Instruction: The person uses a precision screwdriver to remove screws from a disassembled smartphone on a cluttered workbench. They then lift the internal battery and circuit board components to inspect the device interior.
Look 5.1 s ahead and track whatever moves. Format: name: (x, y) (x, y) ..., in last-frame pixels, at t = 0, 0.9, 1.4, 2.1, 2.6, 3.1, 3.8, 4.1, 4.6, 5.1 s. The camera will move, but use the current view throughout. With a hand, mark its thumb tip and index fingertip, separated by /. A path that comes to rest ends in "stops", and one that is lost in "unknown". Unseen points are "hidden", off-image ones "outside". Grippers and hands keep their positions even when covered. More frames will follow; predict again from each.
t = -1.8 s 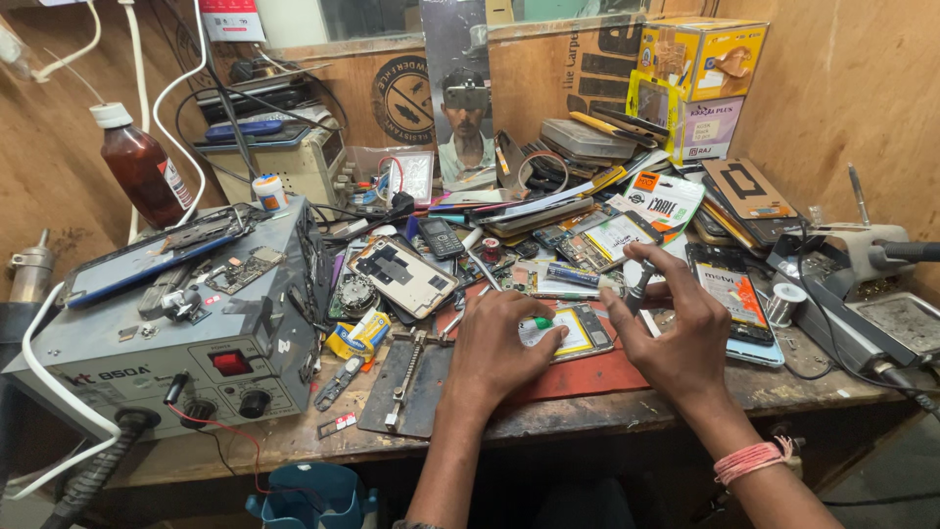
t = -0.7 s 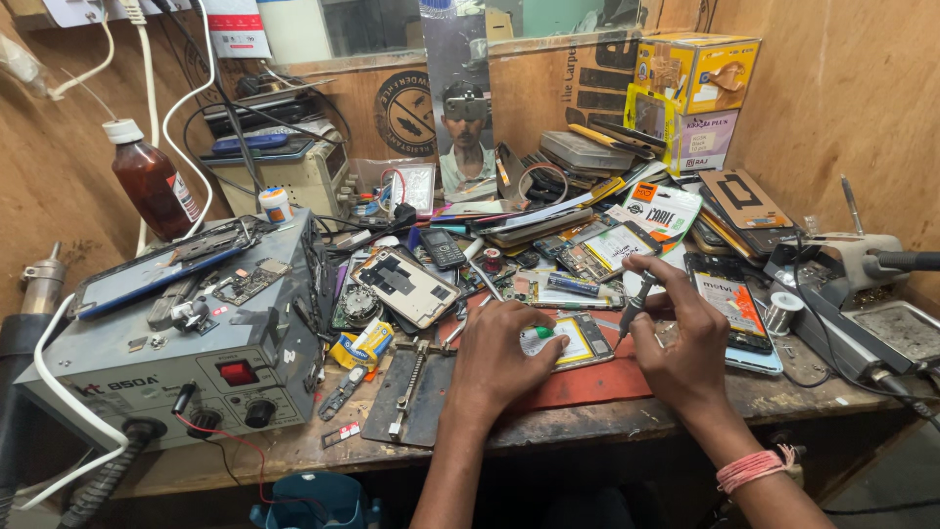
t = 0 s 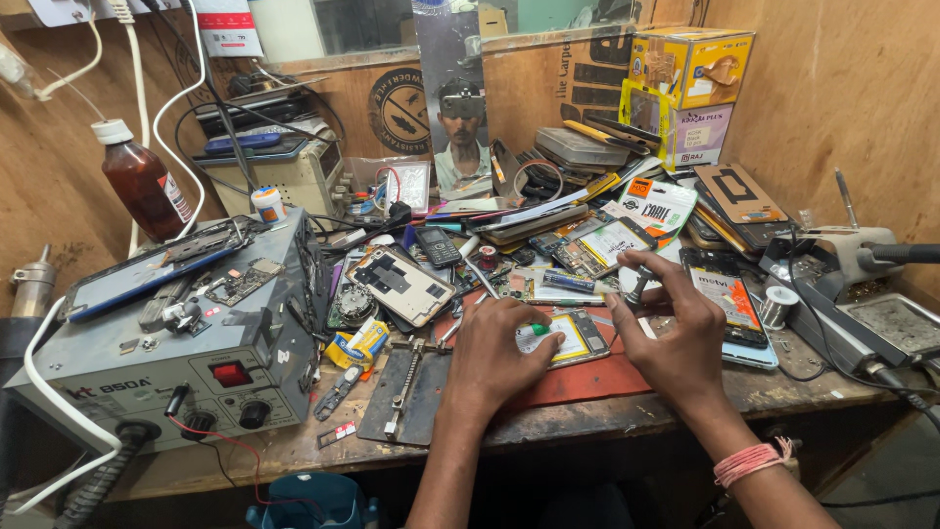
precision screwdriver: (634, 297) (631, 305) (632, 304) (635, 302) (632, 301) (639, 299) (622, 282) (620, 287) (627, 295) (623, 307)
left hand: (557, 341)/(541, 327) (558, 340)/(542, 326) (559, 340)/(542, 328) (559, 340)/(542, 328) (558, 343)/(543, 329) (558, 342)/(543, 327) (542, 313)/(538, 306) (445, 293)/(427, 280) (531, 315)/(523, 299) (558, 344)/(545, 317)
right hand: (620, 303)/(633, 259) (649, 304)/(638, 254) (645, 302)/(636, 254) (637, 304)/(639, 255) (620, 296)/(632, 251) (639, 287)/(653, 245) (634, 284)/(649, 231) (630, 286)/(645, 234) (633, 287)/(645, 241) (616, 296)/(625, 254)

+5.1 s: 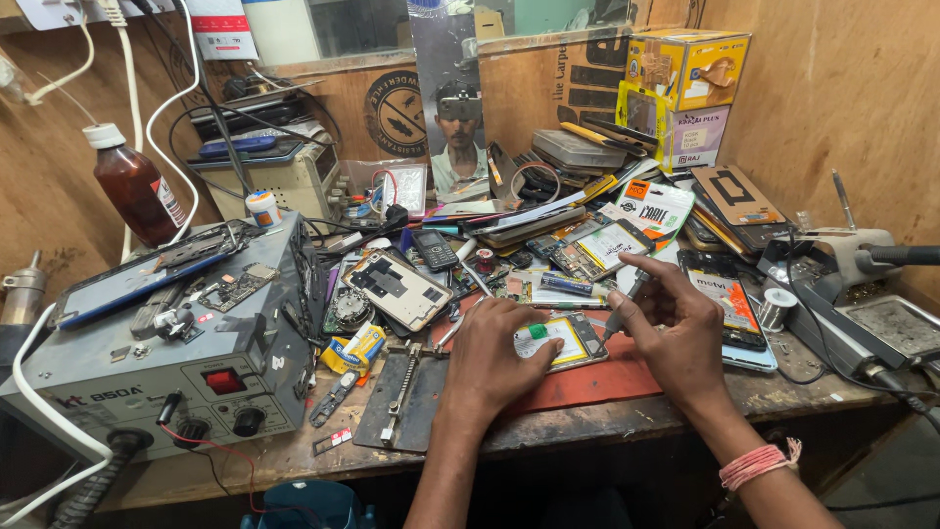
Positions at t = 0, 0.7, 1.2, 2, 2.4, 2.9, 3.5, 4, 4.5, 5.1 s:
right hand: (614, 299)/(622, 257) (594, 318)/(606, 257) (593, 319)/(607, 265) (594, 311)/(618, 256) (589, 313)/(635, 271) (602, 296)/(634, 266) (597, 319)/(623, 264) (595, 320)/(619, 264) (602, 317)/(620, 264) (613, 307)/(625, 261)

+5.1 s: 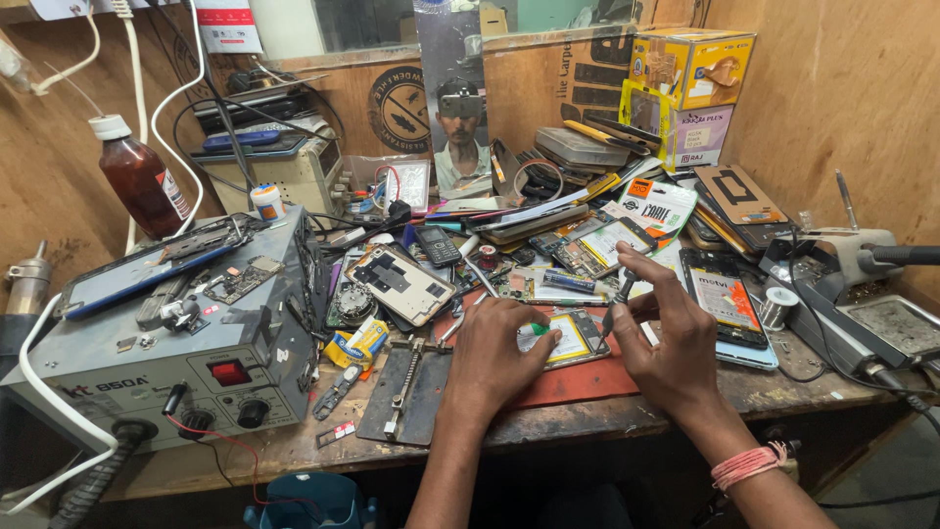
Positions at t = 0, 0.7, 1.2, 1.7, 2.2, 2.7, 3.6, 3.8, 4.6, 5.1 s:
precision screwdriver: (615, 307) (615, 307) (615, 307) (616, 301) (618, 301) (615, 304) (632, 297) (630, 294) (616, 290) (624, 289)
left hand: (555, 336)/(542, 325) (553, 336)/(540, 325) (554, 335)/(542, 325) (553, 334)/(541, 325) (552, 335)/(540, 325) (553, 334)/(541, 324) (555, 333)/(543, 324) (558, 337)/(546, 321) (451, 288)/(443, 276) (466, 286)/(463, 276)
right hand: (614, 305)/(627, 258) (617, 307)/(626, 256) (618, 304)/(627, 255) (608, 309)/(626, 257) (608, 306)/(625, 256) (620, 304)/(626, 254) (635, 290)/(651, 241) (632, 280)/(648, 238) (625, 285)/(635, 241) (630, 283)/(648, 244)

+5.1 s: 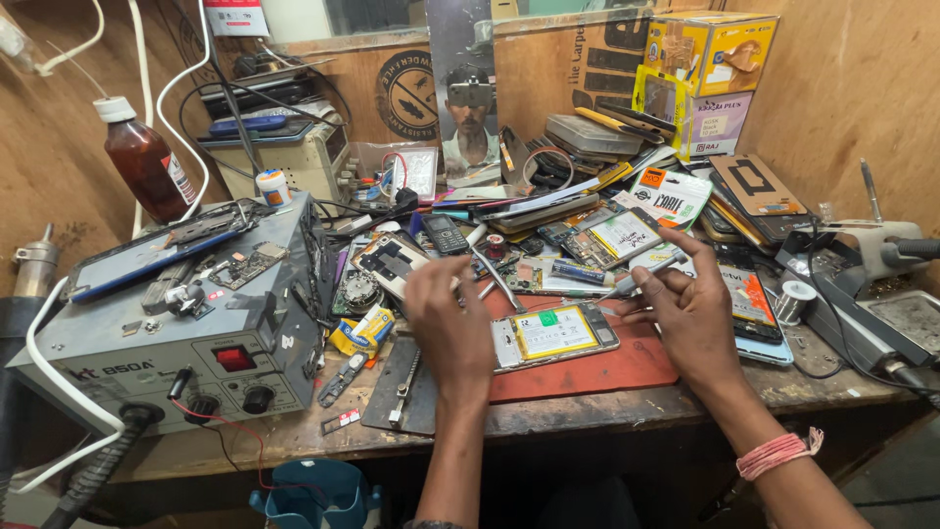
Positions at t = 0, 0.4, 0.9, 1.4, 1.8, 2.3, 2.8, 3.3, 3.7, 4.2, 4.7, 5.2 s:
precision screwdriver: (634, 281) (646, 280) (658, 272) (656, 272) (645, 278) (641, 281) (646, 280) (646, 280) (626, 290) (574, 273) (568, 290) (563, 294)
opened smartphone with yellow-edged battery: (549, 335) (551, 332) (550, 326) (550, 326) (553, 332) (555, 336) (561, 332) (567, 329) (585, 333) (570, 336) stops
left hand: (473, 276)/(471, 266) (586, 355)/(557, 299) (585, 363)/(562, 292) (586, 363)/(564, 297) (593, 364)/(566, 303) (535, 312)/(529, 277) (569, 364)/(563, 296) (568, 360)/(553, 291) (551, 326)/(541, 275) (506, 314)/(530, 301) (506, 308)/(515, 303) (521, 309)/(523, 301)
right hand: (641, 275)/(660, 235) (651, 270)/(676, 230) (668, 261)/(698, 224) (666, 260)/(697, 223) (647, 268)/(677, 226) (640, 270)/(665, 230) (648, 267)/(676, 228) (645, 270)/(673, 229) (629, 280)/(643, 231) (573, 261)/(589, 210) (561, 277)/(571, 226) (551, 284)/(563, 230)

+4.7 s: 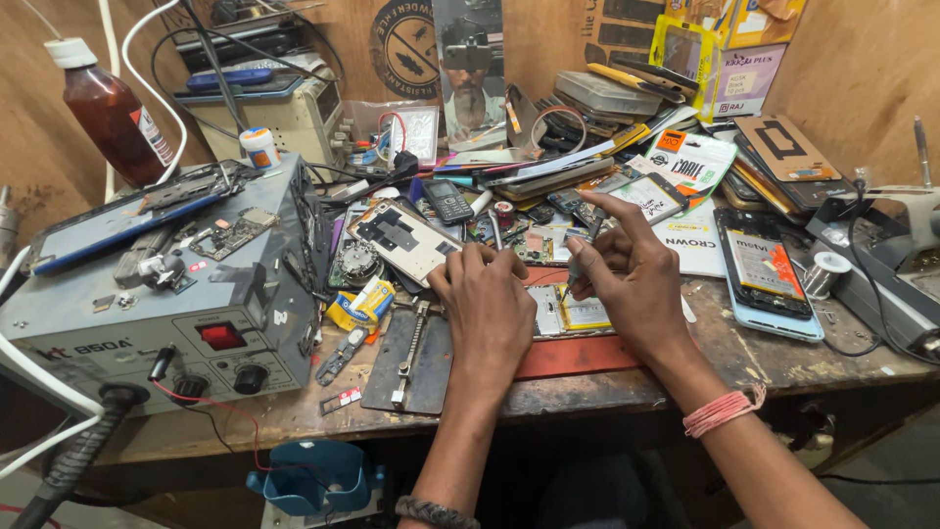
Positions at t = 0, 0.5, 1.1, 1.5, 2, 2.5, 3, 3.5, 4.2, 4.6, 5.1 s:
right hand: (572, 247)/(584, 193) (561, 255)/(575, 197) (555, 262)/(567, 203) (556, 262)/(568, 203) (551, 266)/(568, 208) (552, 267)/(562, 205) (557, 276)/(564, 208) (555, 278)/(563, 211) (587, 266)/(570, 205) (570, 266)/(572, 201) (583, 268)/(575, 200)

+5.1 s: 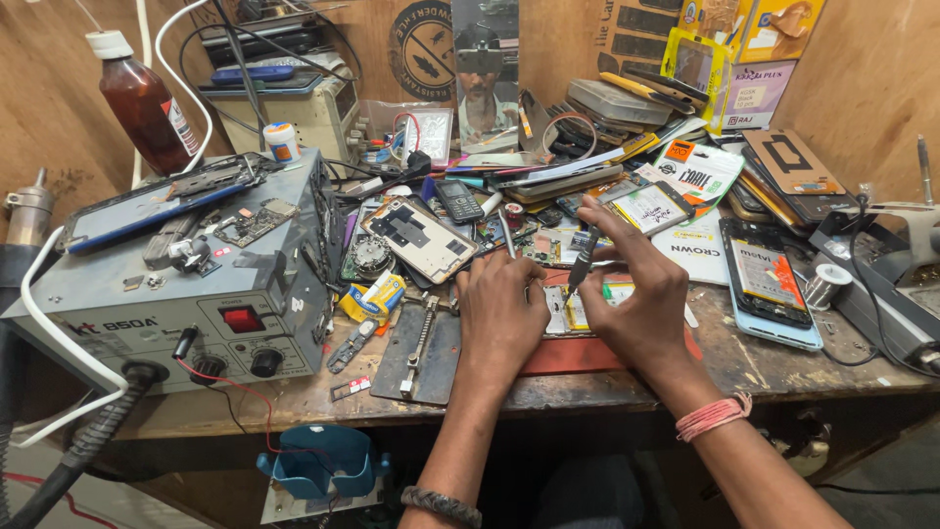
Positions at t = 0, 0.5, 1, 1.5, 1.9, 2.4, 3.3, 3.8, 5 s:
precision screwdriver: (580, 264) (582, 259) (585, 261) (584, 265) (584, 263) (584, 264) (585, 269) (587, 263) (611, 239)
left hand: (534, 286)/(537, 277) (535, 284)/(537, 277) (535, 284)/(537, 277) (535, 285)/(538, 277) (541, 287)/(555, 278) (529, 288)/(562, 281) (529, 291)/(562, 285) (533, 291)/(562, 286) (460, 252)/(444, 246)
right hand: (590, 271)/(584, 204) (568, 268)/(585, 209) (590, 257)/(592, 203) (581, 261)/(590, 206) (578, 262)/(591, 207) (594, 260)/(592, 203) (572, 247)/(599, 216) (580, 264)/(591, 208) (606, 236)/(636, 185)

